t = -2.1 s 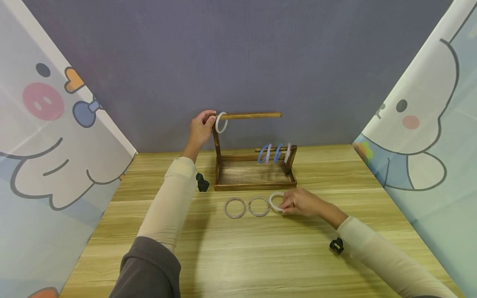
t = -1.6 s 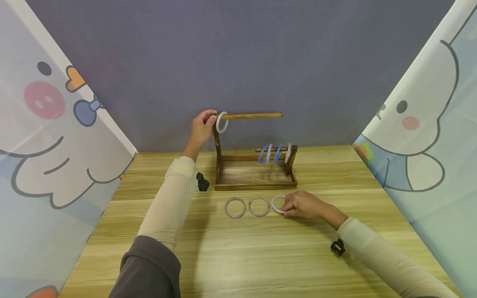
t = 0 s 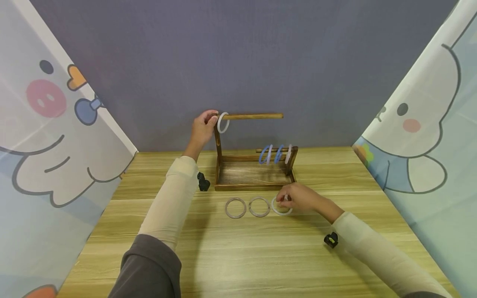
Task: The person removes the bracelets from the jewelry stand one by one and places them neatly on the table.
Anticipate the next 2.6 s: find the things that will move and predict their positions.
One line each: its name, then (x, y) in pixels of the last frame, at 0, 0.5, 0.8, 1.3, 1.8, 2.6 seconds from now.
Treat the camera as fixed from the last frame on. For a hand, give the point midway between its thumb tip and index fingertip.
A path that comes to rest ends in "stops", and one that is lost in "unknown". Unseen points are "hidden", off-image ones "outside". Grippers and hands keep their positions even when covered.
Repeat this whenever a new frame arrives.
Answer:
right hand: (279, 208) (260, 191) (248, 175) (234, 146) (223, 132) (215, 128)

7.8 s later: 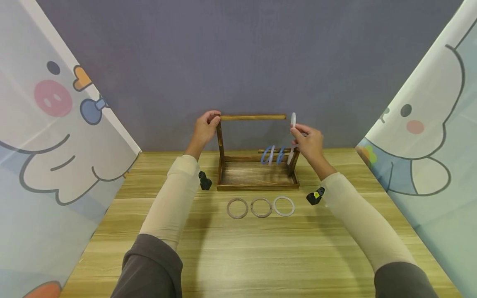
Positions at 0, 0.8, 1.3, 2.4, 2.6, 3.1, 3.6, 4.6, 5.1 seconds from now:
white bracelet: (294, 122) (303, 138) (304, 161) (305, 194) (305, 198) (306, 202) stops
left hand: (218, 112) (218, 113) (217, 114) (217, 130) stops
right hand: (293, 125) (302, 145) (306, 173) (309, 208) (309, 211) (309, 215) (309, 217) (308, 212) (303, 202)

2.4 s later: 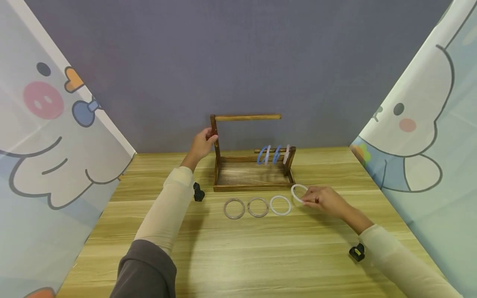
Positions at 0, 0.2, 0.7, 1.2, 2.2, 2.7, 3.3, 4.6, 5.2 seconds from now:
right hand: (305, 207) (306, 210) (305, 214) (306, 216) (304, 211) (300, 201) (280, 183) (258, 165) (255, 162)

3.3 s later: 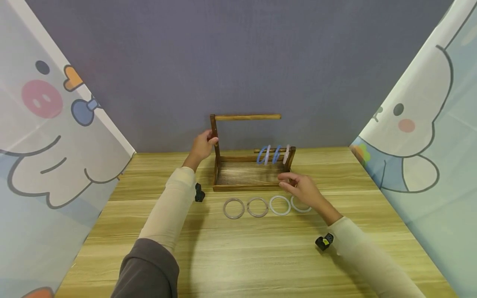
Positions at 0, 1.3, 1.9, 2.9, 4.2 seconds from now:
right hand: (280, 183) (258, 165) (255, 162) (260, 159) (254, 159)

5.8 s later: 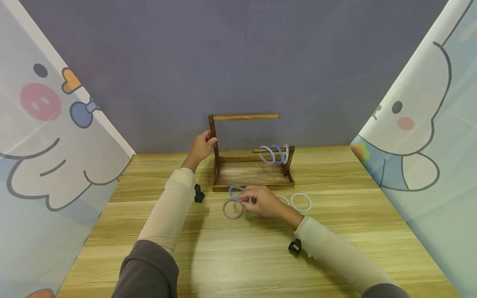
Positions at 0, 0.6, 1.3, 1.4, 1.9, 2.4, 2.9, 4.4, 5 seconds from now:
blue bracelet: (238, 195) (235, 223) (235, 231) (235, 232) stops
right hand: (238, 206) (239, 238) (239, 247) (239, 248) (239, 250) (240, 252) (240, 250) (263, 172) (273, 161)

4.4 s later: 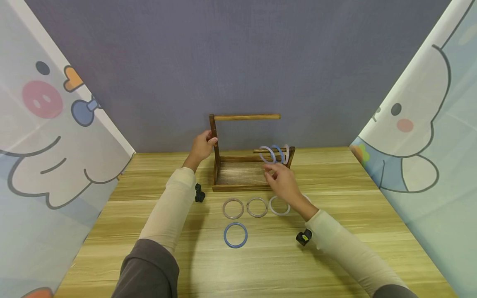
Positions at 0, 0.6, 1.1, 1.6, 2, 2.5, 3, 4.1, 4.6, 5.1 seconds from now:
lavender bracelet: (268, 155) (268, 155) (267, 155) (267, 154) (267, 153) (267, 153) (265, 152) (251, 154) (247, 160) (251, 169)
right hand: (264, 172) (274, 161) (272, 160) (269, 158) (267, 158) (266, 158) (264, 158) (249, 159) (246, 165) (247, 179)

